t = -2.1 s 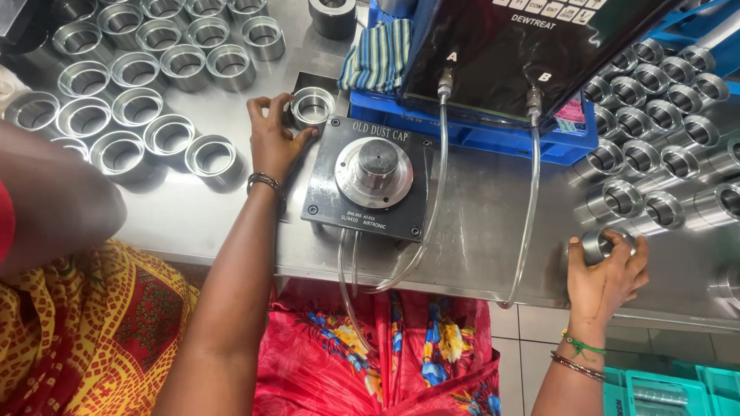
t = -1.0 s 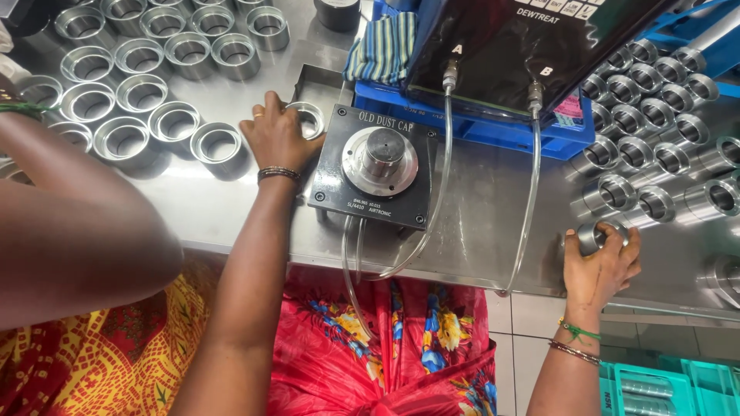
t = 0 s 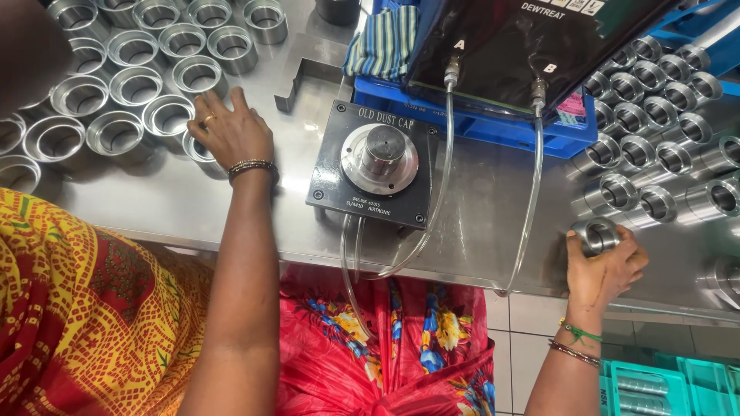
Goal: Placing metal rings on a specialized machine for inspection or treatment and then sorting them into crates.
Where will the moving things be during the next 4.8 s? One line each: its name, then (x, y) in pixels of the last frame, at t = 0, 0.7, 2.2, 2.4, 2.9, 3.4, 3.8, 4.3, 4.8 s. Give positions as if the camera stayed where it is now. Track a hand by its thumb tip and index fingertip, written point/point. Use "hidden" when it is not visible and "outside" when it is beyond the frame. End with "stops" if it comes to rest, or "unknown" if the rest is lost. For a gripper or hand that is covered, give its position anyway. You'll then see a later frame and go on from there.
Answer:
steel ring: (597, 237) (533, 180) (399, 153) (413, 149) (413, 153) (365, 95) (317, 132) (312, 119) (318, 111)
steel ring: (614, 194) (614, 194) (597, 222) stops
left hand: (250, 113)/(234, 92) (313, 96)/(337, 109) (359, 128)/(349, 118) (448, 187)/(419, 115) (436, 187)/(417, 119) (401, 129)/(364, 101) (338, 155)/(322, 142) (325, 148)/(308, 114) (324, 142)/(307, 110)
right hand: (570, 237)/(621, 228) (501, 187)/(561, 149) (595, 215)/(607, 228) (603, 212)/(622, 217) (598, 214)/(617, 214) stops

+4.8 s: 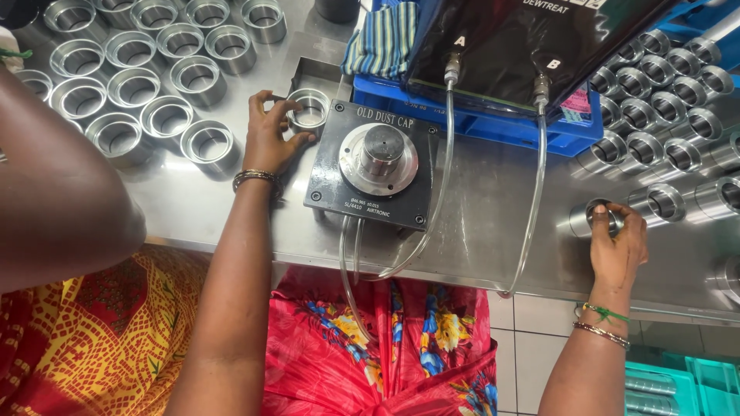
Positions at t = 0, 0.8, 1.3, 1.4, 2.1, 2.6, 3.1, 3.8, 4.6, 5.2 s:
steel ring: (308, 109) (318, 89) (277, 120) (262, 115) (233, 107) stops
steel ring: (595, 217) (599, 218) (595, 218) (595, 218) (592, 204) (401, 133) (393, 140) (385, 150) stops
steel ring: (607, 150) (607, 150) (607, 150) (607, 150) (607, 150) (607, 150) (607, 150) (605, 154) (484, 197) (484, 197)
steel ring: (661, 205) (661, 205) (661, 205) (661, 205) (661, 205) (661, 205) (661, 205) (659, 208) (543, 232) (543, 232)
bunch of steel rings: hidden hidden hidden hidden (657, 137) (657, 137) (657, 137) (657, 137) (657, 137) (655, 121)
left hand: (315, 140)/(297, 108) (320, 118)/(304, 90) (306, 137)/(275, 128) (291, 129)/(261, 121) (312, 116)/(305, 95) (320, 119)/(315, 102) (322, 119)/(317, 103) (323, 118)/(317, 104) (326, 118)/(320, 109) (322, 129)/(316, 117)
right hand: (599, 210)/(613, 209) (600, 210)/(613, 210) (596, 211)/(610, 210) (588, 211)/(615, 207) (572, 201)/(622, 183) (357, 161)/(394, 99) (352, 167)/(385, 109) (576, 169)/(610, 156) (627, 164)/(630, 162) (605, 103)/(630, 92)

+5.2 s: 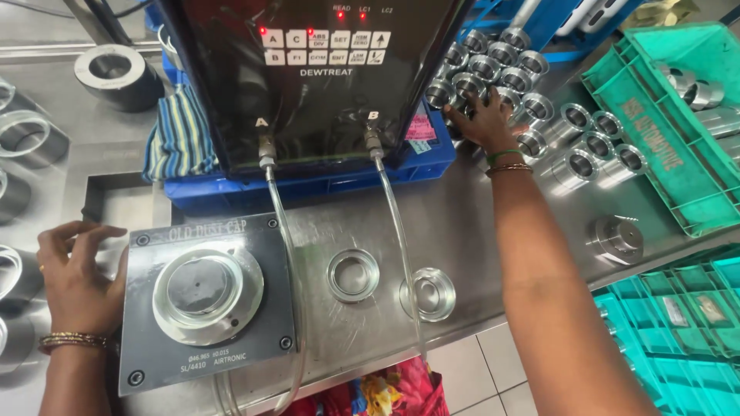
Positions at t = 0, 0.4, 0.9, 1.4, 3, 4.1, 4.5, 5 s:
bunch of steel rings: (495, 113) (502, 135) (491, 191) (438, 233) (417, 227) stops
bunch of steel rings: (499, 64) (499, 64) (499, 64) (499, 64) (520, 89) (515, 207) (503, 213) (507, 216)
right hand: (445, 111)/(464, 92) (461, 140)/(475, 115) (461, 195)/(482, 171) (387, 227)/(419, 203) (491, 72)/(509, 62) (482, 170)/(507, 160) (459, 181)/(493, 182) (465, 192)/(497, 183)

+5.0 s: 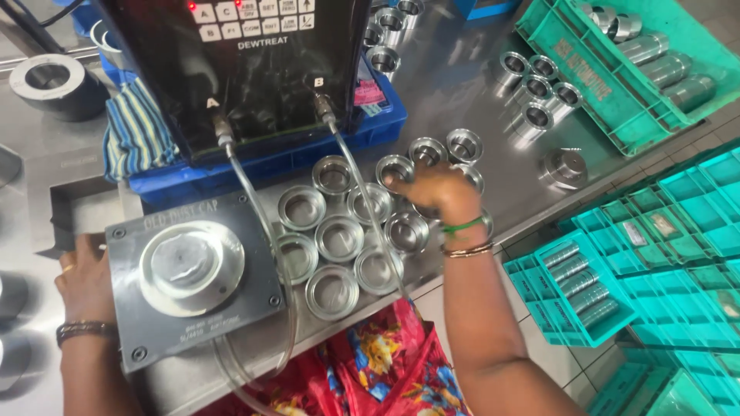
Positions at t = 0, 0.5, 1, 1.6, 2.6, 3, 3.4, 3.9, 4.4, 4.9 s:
bunch of steel rings: (388, 35) (393, 25) (402, 28) (420, 26) (450, 105) (452, 111) (462, 121) (455, 125) (451, 120) (457, 133)
left hand: (130, 266)/(125, 246) (114, 284)/(110, 259) (127, 292)/(107, 281) (114, 278)/(106, 255) (128, 262)/(125, 239) (124, 256)/(124, 234) (130, 255)/(128, 232) stops
right hand: (394, 171)/(424, 155) (376, 60)/(381, 31) (402, 60)/(381, 40) (403, 45)/(393, 26) (418, 113)/(435, 91) (428, 120)/(448, 103) (478, 146)/(493, 136) (451, 139)/(462, 124) (415, 113)/(428, 93) (425, 118)/(441, 110)

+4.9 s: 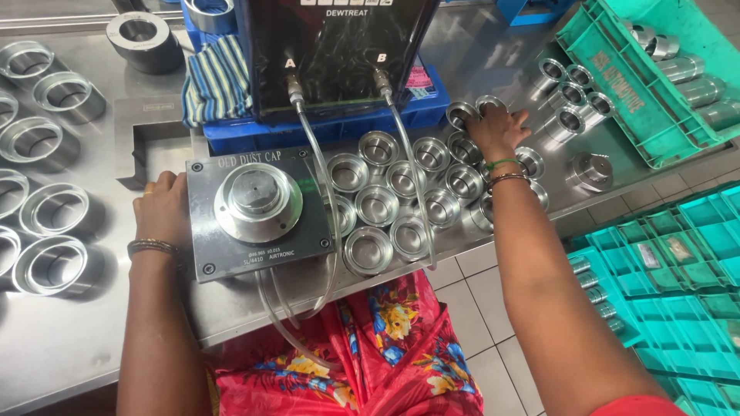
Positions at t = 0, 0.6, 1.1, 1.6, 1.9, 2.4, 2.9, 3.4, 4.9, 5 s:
steel ring: (256, 194) (256, 194) (268, 194) (271, 191) (174, 165) (172, 203) (163, 158) (170, 165) (42, 225) (41, 225)
left hand: (193, 203)/(190, 182) (179, 182)/(179, 169) (299, 217)/(244, 169) (302, 216)/(258, 164) (234, 189)/(164, 155) (202, 216)/(166, 199) (178, 187)/(131, 156) (193, 185)/(167, 178) (83, 239)/(45, 239) (79, 238)/(39, 237)
right hand: (465, 120)/(480, 115) (456, 160)/(469, 145) (453, 184)/(457, 180) (455, 191)/(457, 187) (453, 193)/(454, 190) (452, 192)/(453, 191) (452, 191)/(452, 191) (452, 192)/(452, 189) (442, 239)/(463, 194) (442, 240)/(462, 195)

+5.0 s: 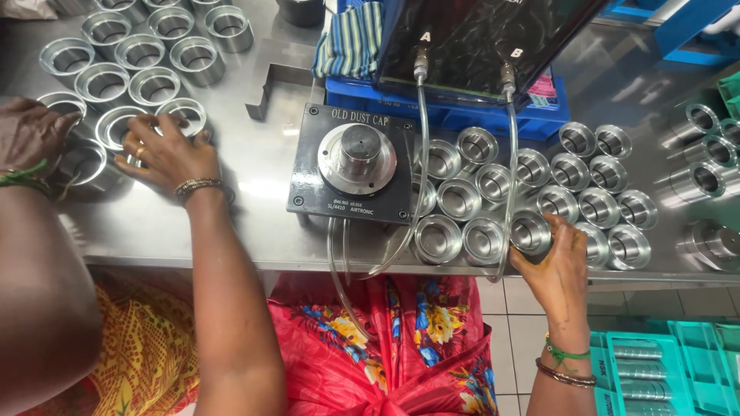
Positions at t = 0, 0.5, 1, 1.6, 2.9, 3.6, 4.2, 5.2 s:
striped cloth: (348, 44) (348, 44) (365, 28) (286, 51) (281, 99) (396, 128) (290, 170) (385, 69)
left hand: (202, 140)/(177, 128) (239, 107)/(222, 93) (372, 87)/(377, 43) outside (277, 98)/(275, 85) (427, 175)/(422, 136) (299, 203)/(302, 182) (393, 84)/(376, 88)
right hand: (510, 252)/(549, 214) (511, 247)/(558, 217) (515, 250)/(549, 227) (515, 247)/(535, 231) (521, 244)/(532, 233) (524, 246)/(534, 235) stops

